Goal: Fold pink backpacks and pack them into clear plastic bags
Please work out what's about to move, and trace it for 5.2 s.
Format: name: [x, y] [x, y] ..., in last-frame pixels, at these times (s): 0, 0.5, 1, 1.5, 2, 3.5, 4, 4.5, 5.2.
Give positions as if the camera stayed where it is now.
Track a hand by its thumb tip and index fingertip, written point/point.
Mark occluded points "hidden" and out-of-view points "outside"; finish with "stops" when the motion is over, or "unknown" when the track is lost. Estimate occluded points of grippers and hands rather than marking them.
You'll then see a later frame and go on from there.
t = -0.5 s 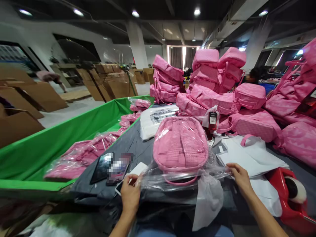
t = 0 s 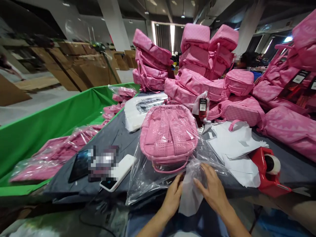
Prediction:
pink backpack: [169, 135] [169, 135] [169, 135] [169, 135] [169, 135] hidden hidden [170, 142] [173, 140]
clear plastic bag: [169, 150] [169, 150] [169, 150] [169, 150] [169, 150] [179, 134] [173, 143] [167, 151] [175, 152]
white tissue paper sheet: [192, 188] [211, 176] [198, 192] [200, 193] [200, 198] hidden hidden hidden hidden
left hand: [184, 183]/[186, 174] [196, 179]/[195, 171] [195, 191]/[199, 183] [201, 190]/[208, 188] [201, 194]/[211, 193] unknown
right hand: [195, 181]/[198, 166] [211, 172]/[206, 164] [207, 217]/[206, 188] [218, 210]/[212, 193] [217, 225]/[208, 216] [206, 172]/[214, 161] unknown

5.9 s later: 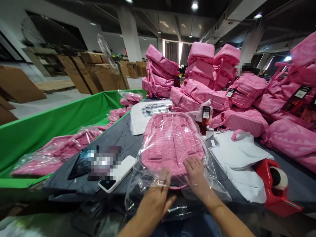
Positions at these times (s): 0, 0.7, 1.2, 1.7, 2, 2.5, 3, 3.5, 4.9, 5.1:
pink backpack: [172, 145] [172, 154] stops
clear plastic bag: [173, 161] [169, 174] [176, 179] [180, 171] [171, 173] [173, 171] [176, 170] [177, 162] [175, 161] [174, 161]
right hand: [185, 174]/[183, 165] [233, 211]/[235, 211] [242, 225]/[249, 229] [232, 193]/[233, 199] [229, 188]/[234, 200] [238, 211]/[239, 200] [242, 194]/[239, 195] [233, 176]/[229, 179] [225, 170]/[226, 181] [223, 170]/[227, 182]

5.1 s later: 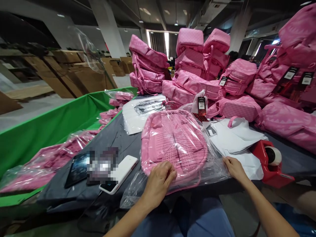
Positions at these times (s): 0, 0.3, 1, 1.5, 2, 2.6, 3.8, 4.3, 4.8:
pink backpack: [174, 145] [172, 146] [168, 148] [171, 146] [170, 146] [172, 145] stops
left hand: [175, 171]/[172, 178] [176, 170]/[171, 178] [176, 171]/[171, 176] [174, 167]/[171, 175] [173, 167]/[171, 174] [176, 170]/[175, 175] [152, 171]/[151, 176] stops
right hand: [222, 155]/[226, 165] [275, 164]/[277, 166] [289, 168]/[291, 174] [250, 186]/[251, 195] [192, 166]/[193, 162] [193, 178]/[195, 168] unknown

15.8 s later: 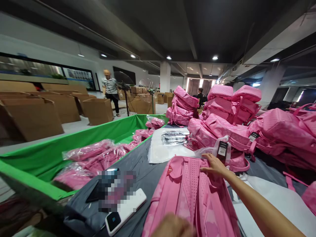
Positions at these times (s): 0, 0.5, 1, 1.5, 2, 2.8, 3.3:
pink backpack: [193, 201] [192, 197] outside [193, 217] [194, 207] [195, 203] [191, 198]
left hand: [191, 217]/[187, 229] [181, 153]/[180, 157] [186, 182]/[187, 180] [201, 181]/[198, 167] [204, 193]/[201, 177] [201, 184]/[200, 169] [202, 183]/[199, 168]
right hand: [199, 169]/[200, 158] [200, 170]/[200, 161] [207, 193]/[204, 184] [201, 175]/[203, 172] [210, 173]/[205, 163] [199, 165]/[199, 162] [186, 162]/[184, 157]

